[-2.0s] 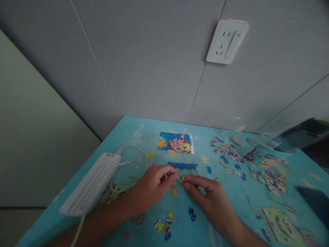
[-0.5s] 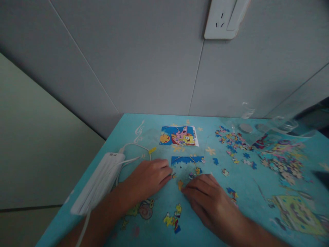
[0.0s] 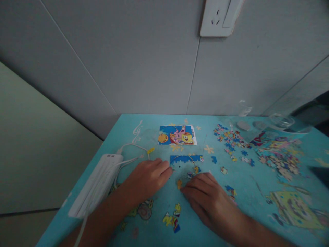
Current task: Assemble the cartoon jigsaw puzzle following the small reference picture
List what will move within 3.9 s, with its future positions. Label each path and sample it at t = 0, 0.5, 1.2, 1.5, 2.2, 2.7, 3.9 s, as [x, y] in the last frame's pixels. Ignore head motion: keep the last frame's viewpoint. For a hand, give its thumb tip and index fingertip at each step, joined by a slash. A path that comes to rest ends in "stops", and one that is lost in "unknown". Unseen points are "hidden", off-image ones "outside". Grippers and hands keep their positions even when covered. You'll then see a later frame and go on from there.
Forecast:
left hand: [168, 172]/[166, 175] [167, 173]/[167, 175] [167, 173]/[168, 174] [168, 174]/[170, 172] [172, 178]/[175, 170] [170, 178]/[176, 170] [173, 170]/[174, 171]
right hand: [188, 197]/[179, 194] [187, 197]/[179, 195] [187, 198]/[180, 198] [186, 198]/[180, 197] [200, 171]/[194, 165] stops

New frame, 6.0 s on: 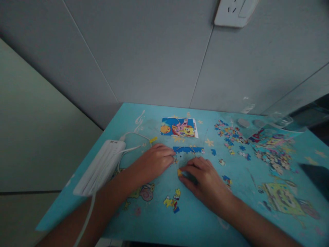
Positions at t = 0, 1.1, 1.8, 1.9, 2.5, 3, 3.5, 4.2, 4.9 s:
orange puzzle piece: [179, 172] [174, 165] stops
right hand: [183, 178]/[180, 172] [178, 171]/[176, 169] [226, 145]/[221, 145] [232, 142]/[227, 143] [228, 152]/[226, 144] [213, 158]/[209, 158] [209, 160]/[206, 161] stops

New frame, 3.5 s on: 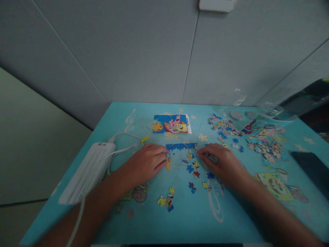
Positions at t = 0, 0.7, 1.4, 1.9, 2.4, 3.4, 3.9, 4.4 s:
yellow-orange puzzle piece with blue edge: [191, 156] [191, 156] [191, 156] [191, 156] [191, 156] [191, 156] [209, 139] [205, 142]
right hand: [202, 155]/[199, 157] [202, 156]/[199, 156] [202, 155]/[198, 156] [203, 155]/[199, 156] [206, 152]/[202, 152] [195, 158]/[192, 156] [212, 143]/[209, 137] [210, 145]/[206, 141]

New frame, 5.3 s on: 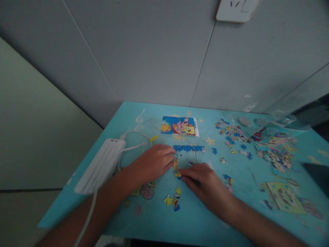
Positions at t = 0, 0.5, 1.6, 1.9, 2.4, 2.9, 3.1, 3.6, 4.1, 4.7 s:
right hand: [184, 178]/[176, 174] [181, 177]/[176, 174] [183, 183]/[176, 178] [186, 184]/[177, 177] [199, 175]/[186, 174] [202, 176]/[195, 183] [201, 177]/[194, 184] [202, 178]/[196, 185] [203, 179]/[197, 188] [240, 149]/[230, 150]

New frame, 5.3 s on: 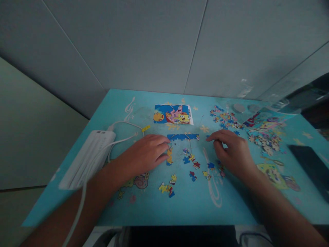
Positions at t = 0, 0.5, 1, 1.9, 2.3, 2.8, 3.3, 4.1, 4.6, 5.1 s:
blue, red and yellow puzzle piece: [171, 191] [171, 191] [171, 191] [173, 185] [175, 160] [174, 161] [173, 161] stops
right hand: [217, 141]/[207, 142] [211, 146]/[203, 147] [184, 186]/[174, 183] [177, 191]/[174, 184] [178, 166]/[177, 161] [177, 166]/[176, 162] [176, 166]/[176, 163] [177, 166]/[177, 162] [176, 166]/[176, 160] [176, 165]/[173, 165]

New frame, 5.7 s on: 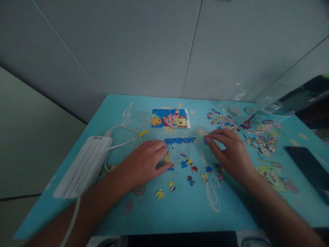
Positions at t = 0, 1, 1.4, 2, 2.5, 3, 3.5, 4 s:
white and blue puzzle piece: [184, 155] [184, 155] [183, 155] [208, 154] [216, 160] stops
blue puzzle piece: [184, 164] [198, 168] [200, 169] [204, 169] stops
left hand: [171, 165]/[167, 154] [172, 166]/[168, 152] [172, 166]/[168, 152] [170, 165]/[166, 154] [168, 167]/[166, 153] [166, 162]/[166, 155] [165, 169]/[167, 154] [166, 170]/[167, 154]
right hand: [209, 140]/[206, 139] [206, 184]/[198, 173] [204, 165]/[188, 158] [227, 158]/[207, 156] [238, 148]/[224, 148] [228, 150]/[218, 148] [223, 155]/[214, 152] [222, 156]/[212, 153]

